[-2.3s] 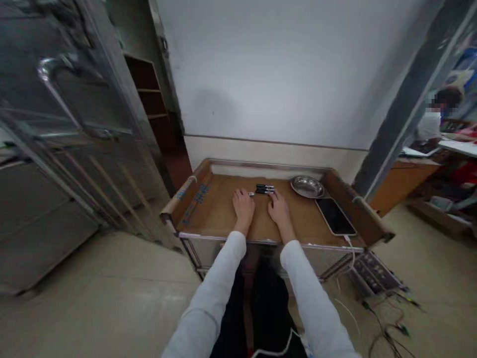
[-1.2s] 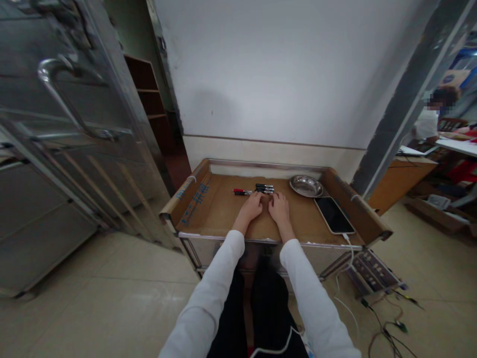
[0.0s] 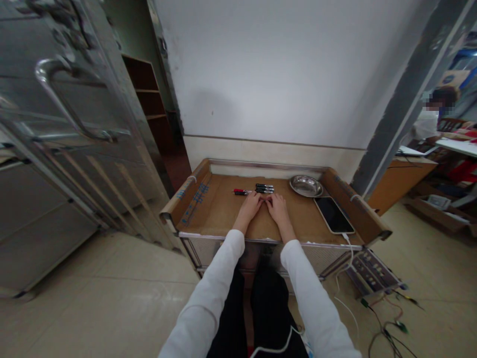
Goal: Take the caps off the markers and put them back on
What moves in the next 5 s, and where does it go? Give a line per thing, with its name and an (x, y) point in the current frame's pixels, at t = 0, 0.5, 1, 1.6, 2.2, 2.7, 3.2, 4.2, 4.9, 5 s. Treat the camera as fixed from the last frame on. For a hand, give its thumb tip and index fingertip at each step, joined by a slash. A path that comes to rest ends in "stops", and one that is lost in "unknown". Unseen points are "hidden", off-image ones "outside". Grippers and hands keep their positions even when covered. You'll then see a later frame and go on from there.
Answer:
black-capped marker: (265, 193) (266, 194) (268, 194) (269, 198) (264, 194) (247, 195) (247, 197) (242, 197) stops
left hand: (261, 201)/(263, 200) (262, 202)/(266, 193) (263, 201)/(266, 192) (267, 200)/(267, 198) (264, 196)/(264, 193) (246, 198)/(245, 195) (248, 200)/(246, 196) (253, 199)/(253, 194) (259, 194)/(260, 193) (258, 193)/(259, 192)
right hand: (268, 200)/(266, 200) (273, 197)/(271, 196) (276, 196)/(273, 195) (277, 195)/(275, 194) (269, 198)/(268, 183) (270, 201)/(266, 191) (270, 201)/(267, 193) (268, 199)/(261, 189) (272, 196)/(271, 193) (272, 196)/(271, 194)

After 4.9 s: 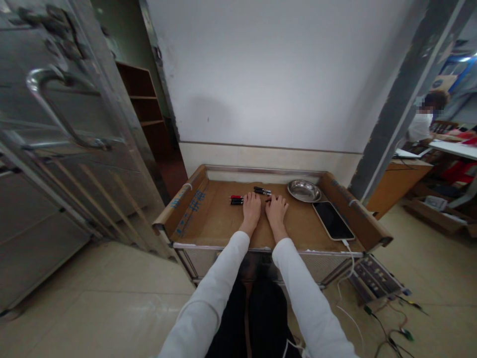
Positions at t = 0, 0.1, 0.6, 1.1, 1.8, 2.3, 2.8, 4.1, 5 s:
black-capped marker: (262, 193) (262, 193) (262, 193) (264, 195) (267, 196) (265, 200) (261, 199) (246, 204) (238, 206)
left hand: (257, 200)/(258, 199) (256, 200)/(258, 198) (259, 202)/(261, 201) (259, 199)/(265, 193) (264, 202)/(265, 197) (263, 204)/(263, 202) (258, 202)/(260, 199) (246, 207)/(244, 202) (251, 206)/(250, 202)
right hand: (271, 202)/(270, 199) (271, 202)/(269, 200) (268, 201)/(268, 201) (266, 203)/(266, 201) (273, 197)/(272, 195) (273, 198)/(272, 196) (272, 200)/(269, 197) (269, 205)/(264, 200) (263, 201)/(261, 194)

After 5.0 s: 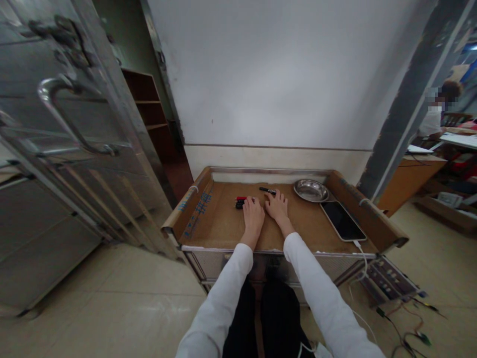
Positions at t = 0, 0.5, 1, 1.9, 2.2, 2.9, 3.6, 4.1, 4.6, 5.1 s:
black-capped marker: (268, 190) (268, 190) (268, 190) (268, 190) (268, 190) (268, 190) (271, 190) (275, 199) (264, 203) (250, 206)
left hand: (258, 206)/(256, 203) (261, 204)/(261, 201) (268, 198)/(266, 194) (265, 199)/(266, 197) (265, 199)/(266, 199) (266, 199)/(267, 199) (271, 197)/(272, 189) (275, 209)/(275, 206) (264, 206)/(264, 202) (248, 206)/(247, 204)
right hand: (269, 202)/(267, 194) (272, 200)/(269, 195) (276, 200)/(274, 197) (276, 200)/(276, 198) (275, 200)/(274, 199) (277, 199)/(275, 198) (279, 196)/(278, 194) (281, 198)/(278, 194) (277, 203)/(273, 198) (276, 207)/(275, 193)

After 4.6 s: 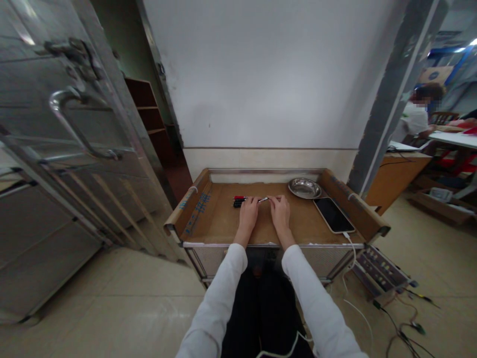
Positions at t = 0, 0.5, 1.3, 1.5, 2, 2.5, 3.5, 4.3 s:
black-capped marker: (260, 201) (247, 204) (242, 210) (242, 210) (242, 210) (242, 210) (242, 210) (258, 201)
left hand: (260, 204)/(260, 200) (245, 204)/(244, 202) (260, 204)/(263, 201) (264, 204)/(268, 202) (264, 205)/(268, 204) (264, 205)/(269, 205) (262, 206)/(263, 206) (264, 202)/(263, 198)

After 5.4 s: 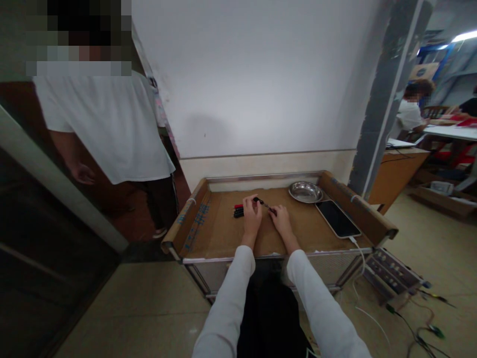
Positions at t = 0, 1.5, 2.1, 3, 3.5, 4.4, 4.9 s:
black-capped marker: (241, 215) (241, 215) (241, 215) (241, 215) (247, 212) (268, 208) (271, 210)
left hand: (257, 202)/(257, 197) (264, 209)/(264, 209) (262, 210)/(263, 208) (250, 214)/(246, 210) (251, 214)/(247, 209) (266, 207)/(263, 202) (256, 204)/(255, 201)

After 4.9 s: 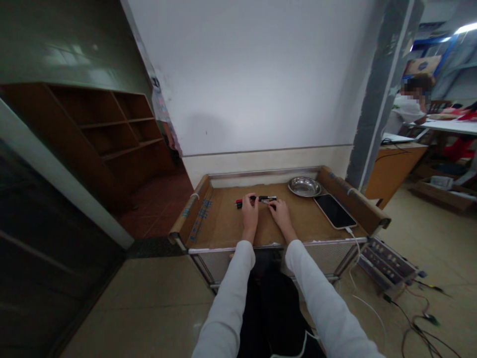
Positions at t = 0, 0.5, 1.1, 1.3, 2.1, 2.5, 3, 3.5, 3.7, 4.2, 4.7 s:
left hand: (257, 198)/(255, 196) (256, 199)/(255, 196) (262, 206)/(265, 205) (260, 206)/(267, 203) (263, 207)/(263, 207) (263, 206)/(262, 206) (262, 204)/(262, 205) (261, 207)/(263, 206) (261, 207)/(264, 206) (260, 207)/(263, 204) (249, 207)/(246, 204)

